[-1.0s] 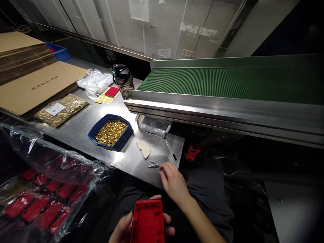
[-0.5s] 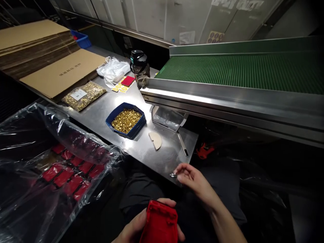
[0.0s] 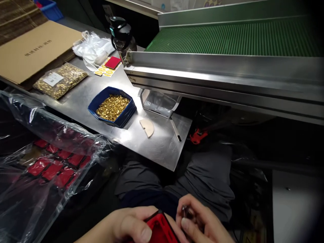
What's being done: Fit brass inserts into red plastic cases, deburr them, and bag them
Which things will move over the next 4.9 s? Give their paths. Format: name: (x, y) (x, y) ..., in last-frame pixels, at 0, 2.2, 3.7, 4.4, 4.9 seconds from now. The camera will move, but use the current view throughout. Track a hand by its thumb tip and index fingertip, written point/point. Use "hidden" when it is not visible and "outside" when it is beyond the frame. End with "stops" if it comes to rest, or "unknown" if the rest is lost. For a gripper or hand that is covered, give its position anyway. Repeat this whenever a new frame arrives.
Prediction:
red plastic case with black trim: (162, 231) (163, 242) (171, 242) (164, 235) (167, 240)
metal nail clipper: (185, 213) (175, 220) (188, 200) (165, 225) (178, 210)
left hand: (148, 238)/outside (157, 196)/(182, 206) (153, 201)/(174, 196) (152, 222)/(169, 194) (150, 198)/(172, 195)
right hand: (182, 220)/(176, 216) (179, 231)/(176, 218) (191, 211)/(191, 198) (168, 234)/(164, 224) (182, 225)/(178, 210)

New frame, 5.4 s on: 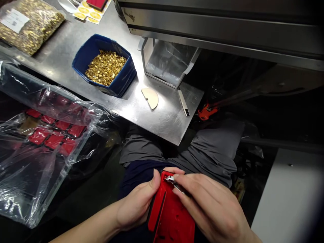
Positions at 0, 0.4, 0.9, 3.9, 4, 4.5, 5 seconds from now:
red plastic case with black trim: (171, 213) (171, 212) (170, 211) (167, 191) (156, 181) (141, 167) (143, 152)
metal nail clipper: (173, 182) (173, 181) (172, 181) (181, 181) (206, 150) (177, 116) (168, 110)
left hand: (159, 168)/(184, 173) (161, 168)/(186, 175) (161, 170)/(190, 190) (146, 172)/(168, 162) (140, 159)/(162, 157) (124, 148)/(151, 146) (126, 136)/(142, 134)
right hand: (183, 195)/(175, 182) (184, 193)/(174, 178) (184, 191)/(173, 178) (188, 185)/(183, 178) (202, 153)/(200, 147) (173, 119)/(178, 118) (173, 124)/(170, 126)

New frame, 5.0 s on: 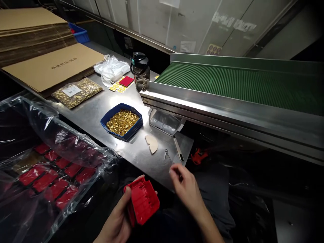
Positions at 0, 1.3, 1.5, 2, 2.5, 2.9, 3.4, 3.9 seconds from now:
red plastic case with black trim: (143, 201) (129, 203) (131, 223) outside outside outside outside outside
cream half-round pad: (152, 144) (152, 144) (150, 140) (154, 168) outside outside outside outside
left hand: (132, 183)/(143, 179) (117, 187)/(135, 178) (114, 207)/(136, 194) outside/(129, 217) (126, 220)/(132, 225) (138, 218)/(149, 226) (134, 220)/(151, 230) (134, 218)/(150, 226)
right hand: (170, 172)/(168, 173) (157, 157)/(157, 156) (149, 144)/(155, 138) (149, 167)/(151, 165) outside outside outside outside

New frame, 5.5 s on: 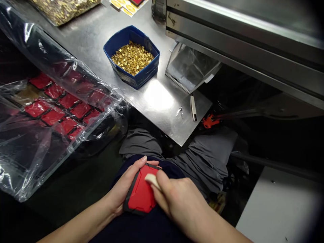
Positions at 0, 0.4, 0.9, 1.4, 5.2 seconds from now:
red plastic case with black trim: (142, 190) (142, 190) (139, 189) (132, 168) (156, 104)
cream half-round pad: (153, 181) (159, 187) (150, 161) (169, 106) (169, 106)
left hand: (146, 157)/(156, 164) (147, 158)/(157, 165) (147, 156)/(154, 170) (124, 147)/(142, 148) (156, 90)/(154, 84)
right hand: (155, 192)/(160, 193) (154, 195)/(159, 193) (155, 168)/(160, 165) (210, 115)/(206, 113) (182, 61)/(182, 67)

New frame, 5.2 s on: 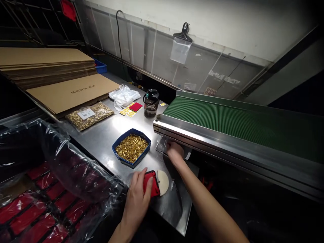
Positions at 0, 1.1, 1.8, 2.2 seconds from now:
red plastic case with black trim: (151, 184) (151, 185) (151, 185) (151, 191)
left hand: (151, 177)/(148, 168) outside outside outside
right hand: (167, 144)/(167, 146) outside outside/(163, 226) (155, 199)/(151, 196)

